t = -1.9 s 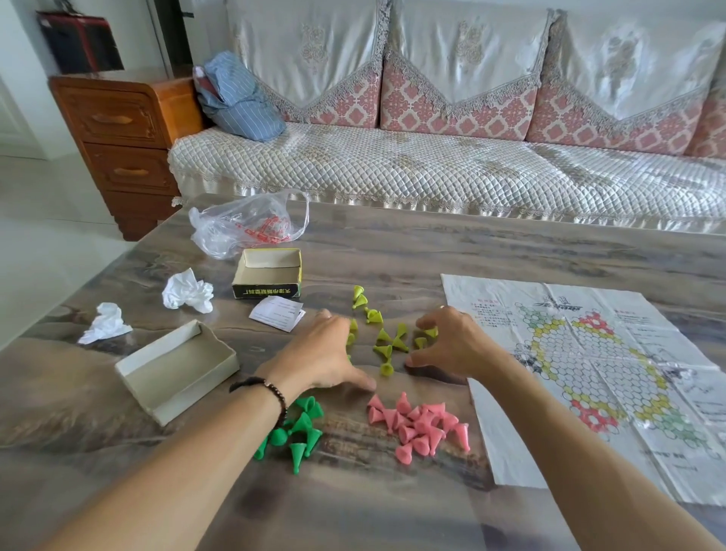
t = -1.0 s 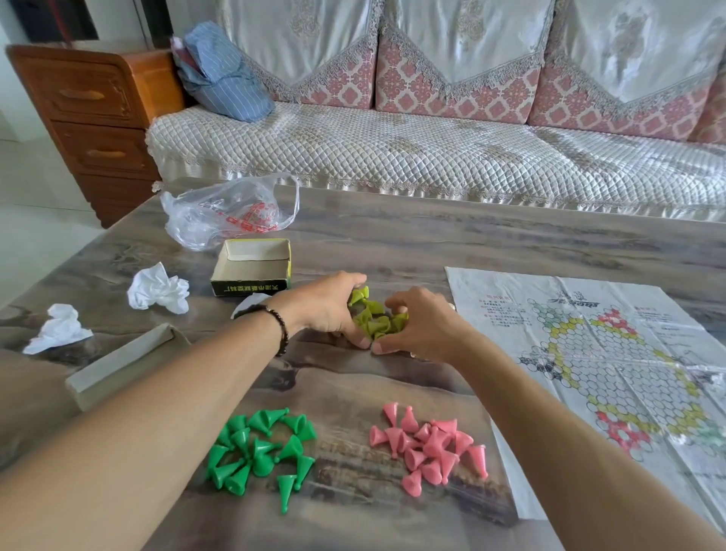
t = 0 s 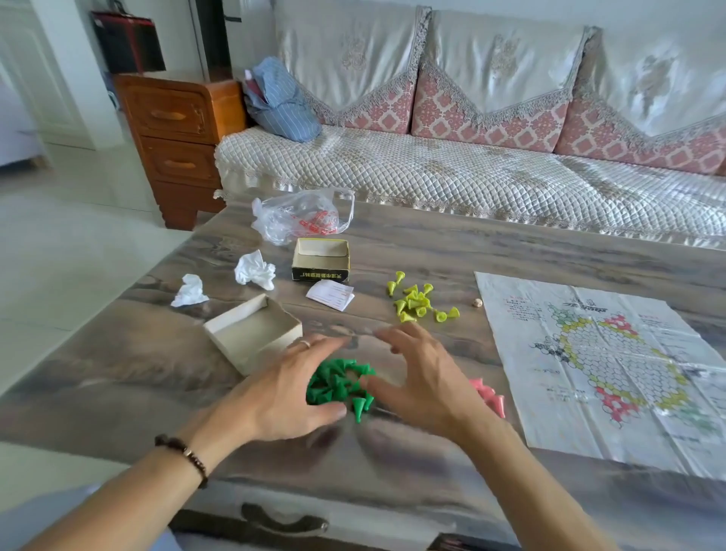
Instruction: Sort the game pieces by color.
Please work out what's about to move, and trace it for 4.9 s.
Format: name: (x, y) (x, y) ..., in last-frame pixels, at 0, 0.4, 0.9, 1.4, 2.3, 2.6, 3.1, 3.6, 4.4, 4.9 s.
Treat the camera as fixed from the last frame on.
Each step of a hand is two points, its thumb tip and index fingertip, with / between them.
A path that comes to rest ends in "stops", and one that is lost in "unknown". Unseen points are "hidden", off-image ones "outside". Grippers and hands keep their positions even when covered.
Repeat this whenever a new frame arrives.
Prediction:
bunch of green game pieces: (340, 384) (328, 381) (334, 378) (351, 371) (384, 359) (444, 336) (603, 313) (562, 291) (562, 309) (558, 309)
left hand: (347, 401)/(353, 333) (322, 395)/(330, 346) (329, 384)/(341, 348) (334, 362)/(319, 368) (333, 330)/(321, 352) (385, 306)/(378, 333) (548, 279)/(534, 298) (550, 271)/(546, 290) (554, 283)/(532, 275) (551, 322)/(536, 288)
right hand: (361, 379)/(370, 330) (333, 396)/(340, 336) (345, 377)/(349, 376) (350, 365)/(365, 380) (388, 323)/(390, 349) (451, 302)/(450, 326) (613, 284)/(614, 301) (580, 273)/(570, 289) (572, 258)/(543, 274) (603, 270)/(562, 279)

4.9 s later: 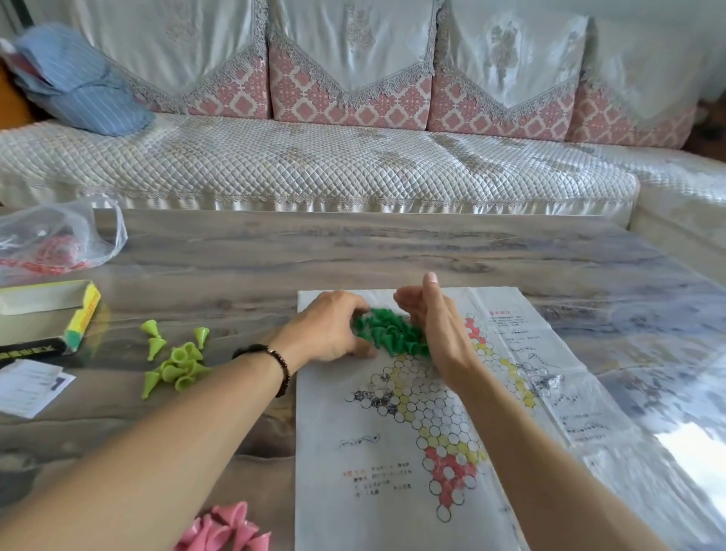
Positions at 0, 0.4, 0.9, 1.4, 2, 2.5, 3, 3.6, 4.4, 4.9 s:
bunch of pink game pieces: (223, 531) (223, 531) (223, 531) (223, 531) (196, 524) (203, 512) (211, 501) (304, 499) (426, 496) (402, 480)
left hand: (384, 353)/(372, 304) (385, 359)/(376, 291) (370, 345)/(362, 292) outside/(219, 438) outside/(183, 502) (147, 483)/(140, 499) (152, 488)/(100, 542) (262, 424)/(204, 489) (397, 429)/(380, 469) outside/(383, 412)
right hand: (433, 273)/(396, 288) (433, 266)/(400, 277) (443, 272)/(414, 277) (240, 506)/(256, 442) outside/(190, 487) (195, 483)/(220, 512) (219, 456)/(237, 512) (363, 393)/(374, 463) (479, 406)/(430, 449) (488, 496)/(457, 443)

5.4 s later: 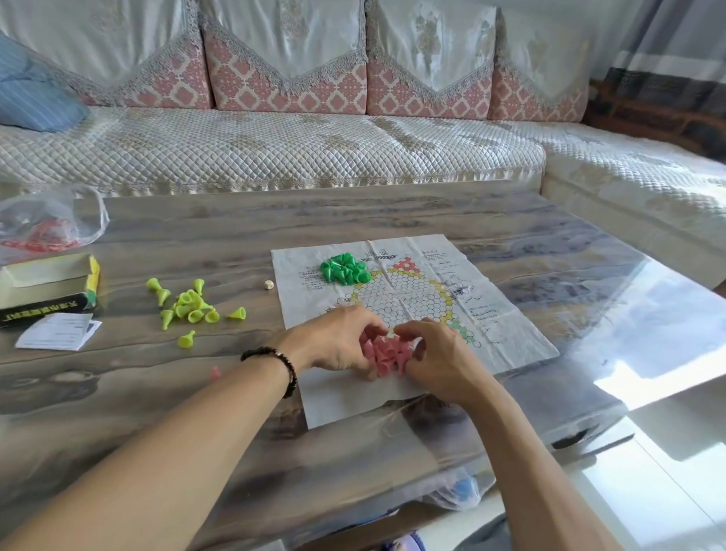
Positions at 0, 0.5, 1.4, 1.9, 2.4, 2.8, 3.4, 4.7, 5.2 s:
bunch of pink game pieces: (388, 353) (373, 355) (373, 355) (372, 355) (387, 355) stops
bunch of yellow-green game pieces: (189, 306) (189, 306) (189, 306) (189, 306) (189, 306) (189, 307) (189, 316) (216, 294) (251, 264)
left hand: (375, 375)/(380, 353) (312, 347)/(315, 306) (308, 366)/(304, 365) (361, 370)/(362, 348) (210, 359)/(203, 311) (203, 337)/(158, 257) (185, 323)/(180, 307) (181, 299)/(178, 303) (203, 281)/(199, 293)
right hand: (408, 356)/(393, 328) (380, 332)/(380, 300) (327, 366)/(329, 368) (377, 369)/(384, 363) (247, 340)/(262, 296) (200, 319)/(223, 268) (197, 326)/(187, 300) (214, 289)/(230, 291) (255, 257)/(263, 278)

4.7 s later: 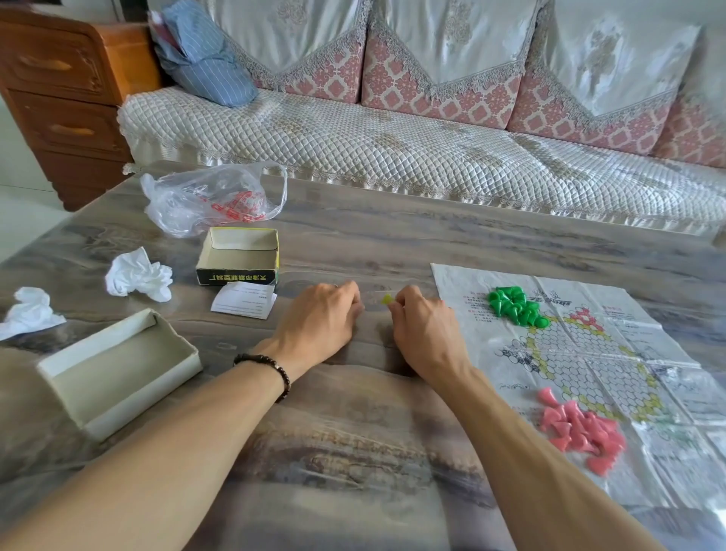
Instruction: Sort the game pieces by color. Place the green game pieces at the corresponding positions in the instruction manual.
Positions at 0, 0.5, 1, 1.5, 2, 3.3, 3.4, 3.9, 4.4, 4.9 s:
bunch of yellow-green game pieces: (388, 301) (445, 282) (645, 327) (723, 345) (669, 374) (669, 370) stops
left hand: (359, 299)/(353, 301) (393, 289)/(388, 301) (574, 309)/(562, 324) (668, 337)/(659, 353) (670, 314)/(657, 341) (656, 387)/(673, 351) (663, 390)/(679, 343) (603, 370)/(576, 319) (356, 364)/(343, 302) (351, 351)/(336, 300)
right hand: (392, 296)/(402, 301) (453, 276)/(454, 301) (643, 325)/(640, 354) outside/(720, 370) (706, 341)/(690, 356) (699, 393)/(684, 365) (696, 392)/(692, 357) (602, 374)/(617, 332) (381, 363)/(388, 324) (364, 330)/(355, 324)

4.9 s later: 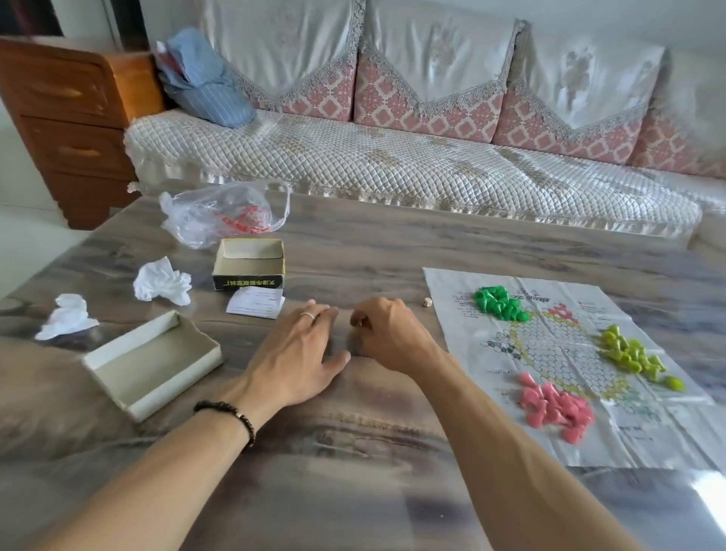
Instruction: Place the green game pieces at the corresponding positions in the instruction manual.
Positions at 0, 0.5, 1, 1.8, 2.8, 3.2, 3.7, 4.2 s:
green cone game piece: hidden hidden hidden hidden (543, 298) (546, 311) (541, 311) (537, 312)
left hand: (352, 343)/(337, 300) (546, 348)/(530, 321) (619, 370)/(592, 376) (499, 337)/(479, 317) (488, 331)/(473, 303) stops
right hand: (362, 326)/(354, 321) (616, 364)/(609, 366) (676, 385)/(681, 370) (553, 328)/(553, 315) (541, 296)/(539, 291) (551, 311)/(547, 298) (546, 311)/(540, 296) (540, 281)/(536, 280)

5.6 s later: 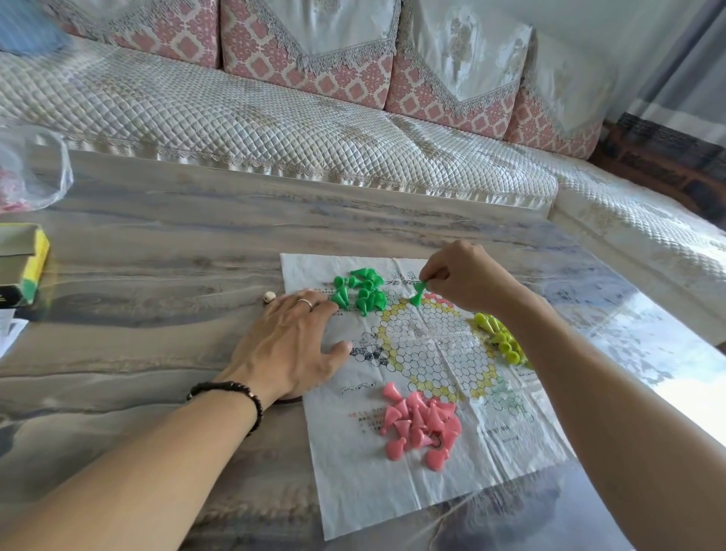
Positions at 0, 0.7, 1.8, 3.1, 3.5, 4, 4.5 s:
right hand: (433, 276)/(419, 280) (414, 292)/(404, 289) (414, 267)/(406, 264) (388, 283)/(379, 281) (378, 289)/(370, 294) (396, 299)/(391, 298) (391, 297)/(385, 295)

